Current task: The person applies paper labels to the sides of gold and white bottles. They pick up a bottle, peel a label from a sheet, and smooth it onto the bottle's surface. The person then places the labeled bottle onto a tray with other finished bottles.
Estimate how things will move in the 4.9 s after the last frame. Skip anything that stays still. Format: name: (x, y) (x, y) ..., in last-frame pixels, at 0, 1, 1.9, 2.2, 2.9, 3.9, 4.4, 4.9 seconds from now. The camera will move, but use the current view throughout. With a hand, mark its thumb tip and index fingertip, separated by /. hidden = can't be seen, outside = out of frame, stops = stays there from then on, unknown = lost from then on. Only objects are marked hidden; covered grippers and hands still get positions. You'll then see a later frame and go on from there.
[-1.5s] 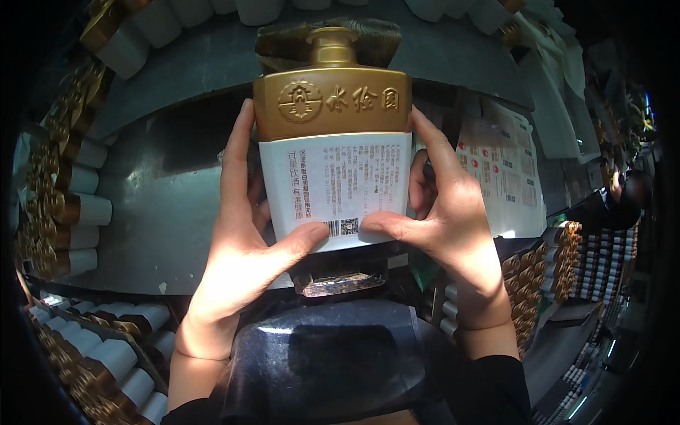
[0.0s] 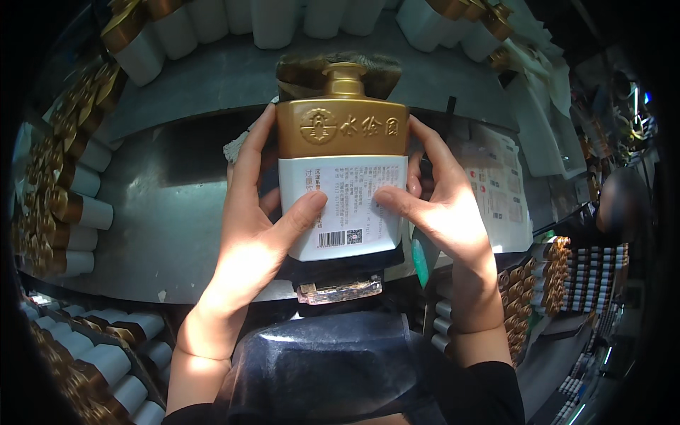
green scraper with metal blade: (420, 258) (420, 258) (452, 192) (342, 126) (372, 267) (372, 163) (281, 283) (374, 250)
left hand: (328, 197)/(275, 109) (333, 233)/(265, 133) (335, 244)/(271, 139) (334, 245)/(271, 144) (251, 211)/(254, 168) (240, 215)/(244, 177) (223, 218)/(227, 181) (233, 212)/(236, 175)
right hand: (375, 195)/(401, 120) (375, 207)/(400, 122) (452, 197)/(464, 148) (357, 142)/(330, 97) (392, 268)/(387, 259) (364, 215)/(353, 203) (282, 242)/(264, 229) (383, 246)/(384, 244)

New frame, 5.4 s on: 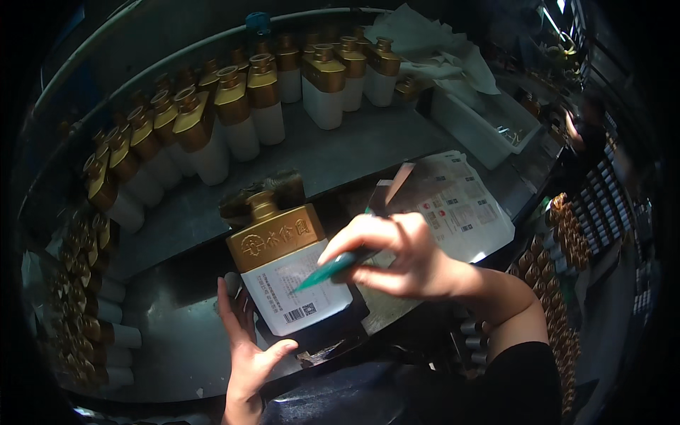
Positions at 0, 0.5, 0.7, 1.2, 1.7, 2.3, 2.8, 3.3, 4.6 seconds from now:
gold and white bottle: (287, 268) (298, 269) (292, 271) (289, 272) (268, 271) (275, 271) (287, 265) (287, 265) (294, 264)
green scraper with metal blade: (331, 269) (412, 316) (418, 336) (358, 287) (436, 297) (475, 273) (483, 296) (489, 310) (365, 316)
label with red logo: hidden hidden hidden (445, 263) (444, 268) (443, 273) (455, 271) (475, 281) (299, 286)
left hand: (291, 335)/(218, 280) (314, 330)/(323, 282) (314, 334)/(297, 289) (215, 264)/(230, 255) (190, 264)/(201, 252) (185, 262)/(171, 243) (187, 284)/(174, 255) (320, 342)/(340, 317) (294, 292)/(222, 243)
right hand: (348, 266)/(340, 240) (376, 281)/(363, 278) (385, 313)/(376, 306) (343, 332)/(337, 261) (420, 272)/(416, 262) (473, 284)/(459, 263) (480, 265)/(478, 271) (489, 275)/(495, 279) (321, 281)/(333, 214)

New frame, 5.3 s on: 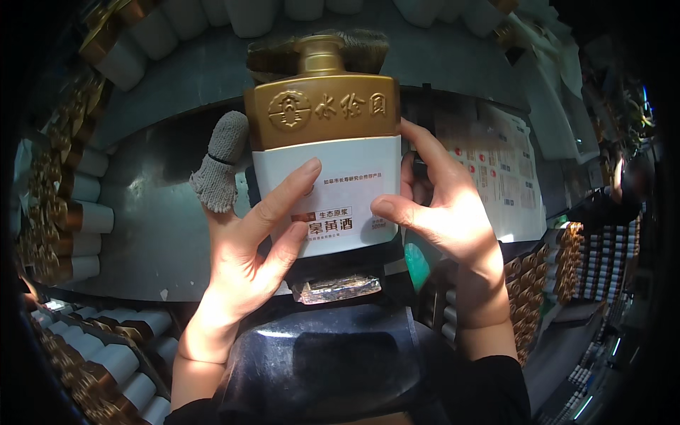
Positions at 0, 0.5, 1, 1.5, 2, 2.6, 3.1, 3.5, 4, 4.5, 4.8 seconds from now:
gold and white bottle: (326, 159) (326, 159) (345, 157) (346, 152) (346, 151) (341, 151) (321, 166) (323, 160) stops
green scraper with metal blade: (415, 262) (412, 274) (361, 332) (355, 339) (358, 348) (367, 348) (432, 269) (414, 267) (431, 263) (413, 273) (412, 272)
label with red logo: (335, 204) (335, 199) (341, 191) (343, 190) (347, 184) (346, 186) (329, 198) (332, 193) (342, 193) (336, 192) (334, 192)
left hand: (303, 224)/(310, 172) (304, 220)/(303, 161) (317, 194)/(356, 160) (317, 194)/(354, 157) (320, 194)/(367, 179) (326, 201)/(365, 182) (266, 210)/(241, 121) (309, 224)/(243, 119) (247, 196)/(233, 126) (314, 223)/(244, 132) (308, 227)/(248, 135)
right hand: (369, 209)/(391, 126) (379, 208)/(398, 152) (357, 282)/(337, 258) (350, 285)/(332, 261) (350, 284)/(327, 265) (348, 288)/(328, 276) (402, 189)/(408, 186) (373, 205)/(411, 192) (394, 191)/(411, 192) (378, 212)/(410, 201) (375, 215)/(409, 200)

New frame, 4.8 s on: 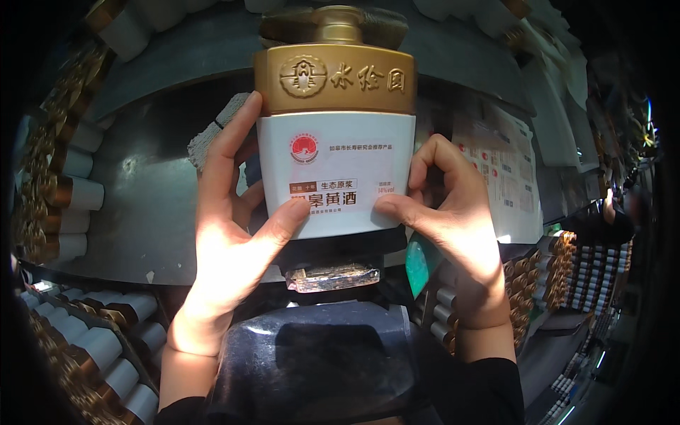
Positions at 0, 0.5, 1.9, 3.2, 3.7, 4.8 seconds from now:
gold and white bottle: (336, 136) (343, 136) (336, 137) (266, 145) (256, 146) (337, 129)
green scraper with metal blade: (418, 263) (500, 147) (385, 235) (501, 273) (511, 247) (517, 215)
small neck label: hidden hidden hidden hidden (494, 224) (475, 131)
left hand: (311, 207)/(254, 105) (316, 211)/(263, 98) (218, 188)/(228, 153) (161, 121)/(164, 88) (161, 90)/(156, 62) (245, 104)/(264, 61)
right hand: (382, 201)/(418, 188) (522, 100)/(499, 100) (401, 248)/(405, 258) (510, 234)/(498, 236) (495, 246)/(498, 232) (480, 130)/(489, 133)

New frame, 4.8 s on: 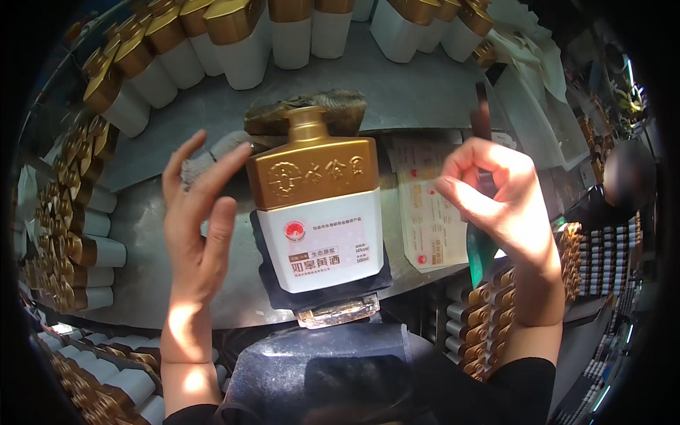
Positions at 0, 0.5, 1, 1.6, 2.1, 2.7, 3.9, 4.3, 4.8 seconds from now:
gold and white bottle: (318, 210) (319, 213) (320, 213) (320, 209) (318, 209) (324, 196) (312, 216) (497, 365) (481, 404)
green scraper with metal blade: (479, 250) (397, 201) (406, 193) (412, 159) (405, 151) (471, 201) (315, 135) (468, 311) (482, 414)
label with red logo: (325, 244) (325, 244) (325, 244) (325, 244) (325, 244) (325, 244) (305, 247) (472, 373) hidden
small neck label: (436, 185) (320, 139) (320, 141) (318, 142) (316, 143) (312, 133) hidden hidden hidden
left hand: (246, 202)/(254, 161) (304, 141)/(293, 122) (306, 156)/(297, 131) (310, 154)/(303, 131) (303, 152)/(295, 130) (276, 178)/(285, 139) (183, 165)/(208, 136) (176, 105)/(212, 64) (315, 122)/(322, 86)
right hand: (440, 183)/(450, 182) (339, 138)/(349, 138) (341, 134)/(352, 133) (351, 114)/(360, 105) (338, 135)/(334, 110) (437, 148)/(432, 132) (242, 141)/(254, 115) (477, 307)/(460, 249) (504, 403)/(498, 408)

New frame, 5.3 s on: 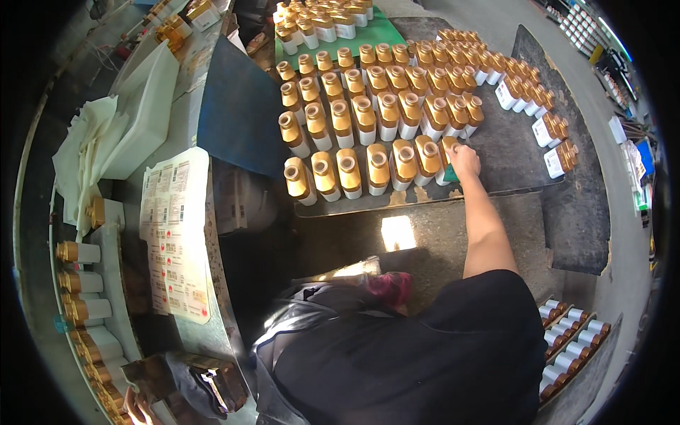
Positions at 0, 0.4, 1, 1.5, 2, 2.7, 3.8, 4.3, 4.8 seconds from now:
gold and white bottle: outside outside outside outside (181, 385) (197, 406) (165, 391) (160, 395) (164, 388)
green scraper with metal blade: (452, 173) (379, 133) hidden hidden hidden (230, 228) (203, 209) (171, 394) (176, 375)
label with text and barcode: hidden hidden hidden hidden hidden (194, 219) (174, 203) (167, 398) (170, 394)
left hand: (135, 387)/(128, 378) (165, 398)/(155, 387) outside outside (170, 416)/(175, 403) outside (190, 399)/(166, 389) (178, 414)/(166, 411) (161, 398)/(147, 404)
right hand: (447, 148)/(454, 152) (360, 103)/(364, 102) (143, 269)/(144, 266) (153, 308)/(155, 310) (199, 279)/(197, 282) (212, 211)/(190, 217) (172, 197)/(171, 193) (157, 391)/(157, 385) (160, 379)/(142, 354)

